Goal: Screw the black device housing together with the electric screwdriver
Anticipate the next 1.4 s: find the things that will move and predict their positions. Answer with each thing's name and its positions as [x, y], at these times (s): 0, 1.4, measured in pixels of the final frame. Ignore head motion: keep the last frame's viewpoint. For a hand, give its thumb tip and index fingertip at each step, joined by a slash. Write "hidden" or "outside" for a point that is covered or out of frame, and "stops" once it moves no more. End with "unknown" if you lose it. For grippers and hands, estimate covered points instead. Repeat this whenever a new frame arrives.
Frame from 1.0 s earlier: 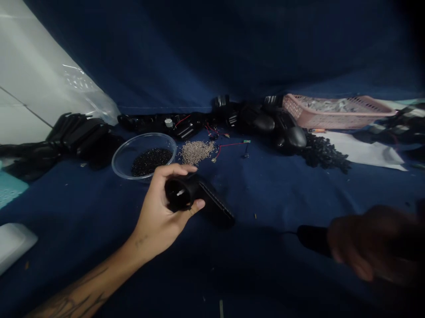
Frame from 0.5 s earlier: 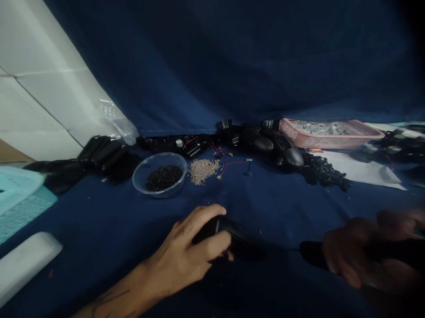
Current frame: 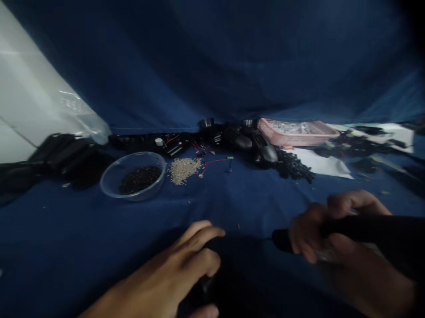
black device housing: [211, 284] [233, 271]
left hand: [213, 314]/[222, 269] [219, 289]/[247, 284]
right hand: [327, 229]/[343, 220] [349, 236]/[335, 217]

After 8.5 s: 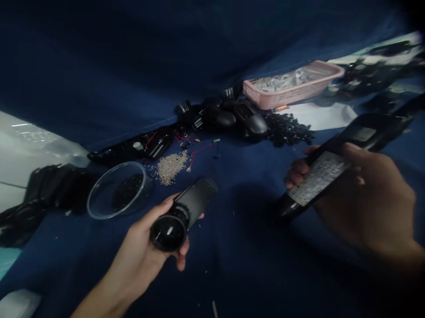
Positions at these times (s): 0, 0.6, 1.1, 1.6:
black device housing: [184, 212] [177, 218] [179, 220] [179, 216]
black electric screwdriver: [335, 166] [290, 171] [291, 171] [287, 173]
left hand: [175, 201]/[186, 198] [168, 208]/[186, 201] [170, 207]/[190, 201] [165, 213]/[185, 201]
right hand: [349, 147]/[318, 153] [278, 165]/[280, 166] [280, 163]/[281, 165] [277, 167]/[277, 169]

